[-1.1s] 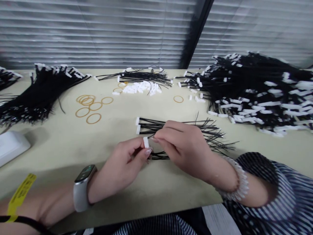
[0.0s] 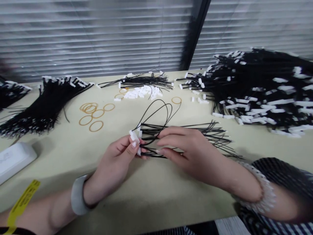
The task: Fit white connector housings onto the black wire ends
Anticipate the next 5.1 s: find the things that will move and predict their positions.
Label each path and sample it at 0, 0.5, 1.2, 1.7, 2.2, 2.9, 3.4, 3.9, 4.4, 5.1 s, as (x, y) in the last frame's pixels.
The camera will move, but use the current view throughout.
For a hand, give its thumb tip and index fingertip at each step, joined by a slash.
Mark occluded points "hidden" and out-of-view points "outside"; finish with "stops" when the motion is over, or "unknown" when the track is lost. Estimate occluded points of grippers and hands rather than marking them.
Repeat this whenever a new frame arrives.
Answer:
black wire harness with white connector housings: (155, 140) (156, 137) (157, 139) (158, 138) (161, 158) (161, 161) (161, 161) (161, 161) (162, 162) (161, 167)
left hand: (140, 141)/(144, 145) (140, 136)/(141, 140) (139, 137)/(140, 140) (135, 132)/(136, 137) (146, 145)/(149, 155) (149, 148)/(151, 157) (148, 148)/(150, 158) (150, 149)/(152, 159) (151, 150)/(151, 161) (152, 156)/(151, 170)
right hand: (162, 149)/(158, 153) (175, 129)/(171, 122) (169, 140)/(163, 131) (233, 102)/(225, 81) (171, 135)/(168, 143) (169, 136)/(166, 142) (170, 140)/(168, 146) (170, 139)/(167, 146) (170, 142)/(169, 150) (162, 147)/(164, 157)

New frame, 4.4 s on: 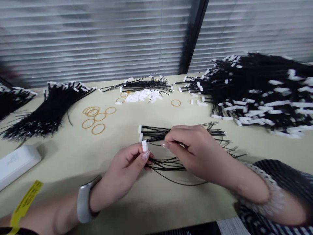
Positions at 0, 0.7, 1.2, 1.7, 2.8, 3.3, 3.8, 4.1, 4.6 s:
black wire harness with white connector housings: (162, 163) (161, 168) (154, 152) (152, 154) (154, 155) (164, 145) (166, 149) (162, 162) (162, 165)
left hand: (152, 151)/(152, 161) (153, 157)/(151, 170) (143, 144)/(147, 150) (146, 144)/(150, 152) (148, 146)/(149, 154) (142, 141)/(145, 146) (146, 143)/(149, 149) (152, 151)/(153, 159) (155, 158)/(154, 169)
right hand: (169, 143)/(168, 150) (162, 148)/(164, 158) (164, 155)/(174, 163) (158, 153)/(164, 159) (172, 150)/(173, 159) (204, 121)/(209, 131) (217, 107)/(215, 85) (168, 141)/(165, 148) (162, 146)/(161, 152)

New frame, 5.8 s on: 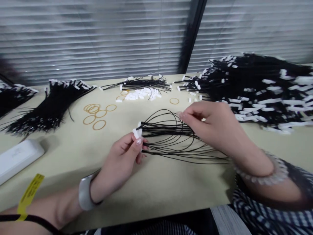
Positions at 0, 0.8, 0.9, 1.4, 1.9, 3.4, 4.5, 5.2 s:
black wire harness with white connector housings: (164, 140) (158, 135) (158, 134) (155, 138) (158, 155) (159, 162) (157, 136) (159, 155)
left hand: (142, 138)/(146, 144) (136, 130)/(140, 136) (136, 130)/(139, 136) (140, 133)/(143, 140) (148, 143)/(149, 154) (150, 150)/(149, 163) (140, 136)/(144, 142) (149, 147)/(151, 155)
right hand: (178, 119)/(187, 130) (185, 115)/(182, 117) (206, 99)/(198, 91) (171, 129)/(170, 136) (159, 136)/(160, 143) (159, 141)/(162, 149) (194, 106)/(189, 101) (163, 135)/(165, 144)

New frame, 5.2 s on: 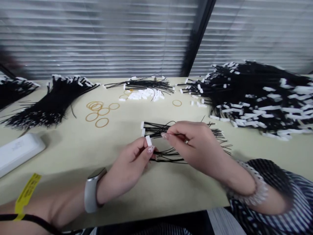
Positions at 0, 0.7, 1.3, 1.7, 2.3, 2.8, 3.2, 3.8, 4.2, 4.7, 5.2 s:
black wire harness with white connector housings: (164, 154) (165, 157) (167, 143) (158, 132) (156, 126) (162, 148) (163, 151) (163, 154) (162, 154) (164, 147) (157, 134)
left hand: (153, 146)/(155, 154) (153, 150)/(152, 160) (149, 140)/(152, 147) (138, 131)/(142, 136) (131, 128)/(137, 133) (151, 141)/(152, 148) (151, 142)/(153, 150) (152, 143)/(153, 153) (152, 144)/(153, 154) (149, 139)/(151, 147) (143, 134)/(146, 141)
right hand: (168, 135)/(170, 144) (167, 137)/(171, 148) (182, 118)/(184, 123) (177, 132)/(172, 138) (201, 109)/(197, 100) (173, 137)/(169, 143) (171, 141)/(168, 148) (170, 140)/(168, 146) (168, 144)/(164, 150) (180, 130)/(170, 132) (165, 149)/(170, 155)

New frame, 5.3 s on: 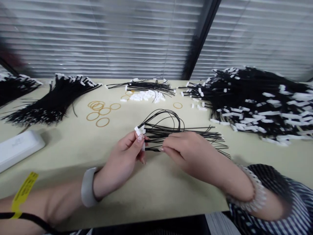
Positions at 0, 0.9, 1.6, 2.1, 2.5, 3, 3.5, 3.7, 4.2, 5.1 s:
black wire harness with white connector housings: (157, 136) (163, 136) (159, 146) (161, 150) (164, 152) (165, 136) (158, 131) (158, 130) (161, 133) (160, 134)
left hand: (145, 135)/(147, 142) (144, 134)/(147, 141) (147, 139)/(150, 149) (150, 142)/(151, 153) (149, 142)/(152, 151) (143, 134)/(146, 141) (137, 130)/(141, 136) (137, 129)/(141, 136) (140, 131)/(142, 136) (140, 132)/(143, 137)
right hand: (165, 147)/(172, 156) (210, 112)/(204, 107) (168, 139)/(172, 150) (167, 140)/(166, 146) (172, 136)/(172, 140) (188, 123)/(191, 133) (169, 158)/(177, 166) (163, 178)/(180, 186) (173, 154)/(175, 158) (170, 145)/(169, 152)

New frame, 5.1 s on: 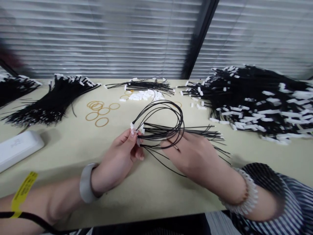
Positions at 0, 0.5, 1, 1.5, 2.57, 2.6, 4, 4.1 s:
black wire harness with white connector housings: (158, 133) (157, 132) (156, 131) (156, 130) (161, 153) (161, 153) (156, 131) (156, 130)
left hand: (138, 131)/(142, 137) (137, 132)/(141, 136) (136, 130)/(139, 134) (136, 128)/(141, 135) (148, 141)/(150, 152) (148, 141)/(150, 153) (137, 130)/(138, 134) (136, 129)/(139, 133)
right hand: (169, 144)/(168, 151) (177, 138)/(162, 138) (182, 136)/(187, 147) (241, 104)/(237, 85) (166, 141)/(164, 148) (165, 141)/(164, 147) (178, 161)/(172, 155) (174, 163)/(158, 155)

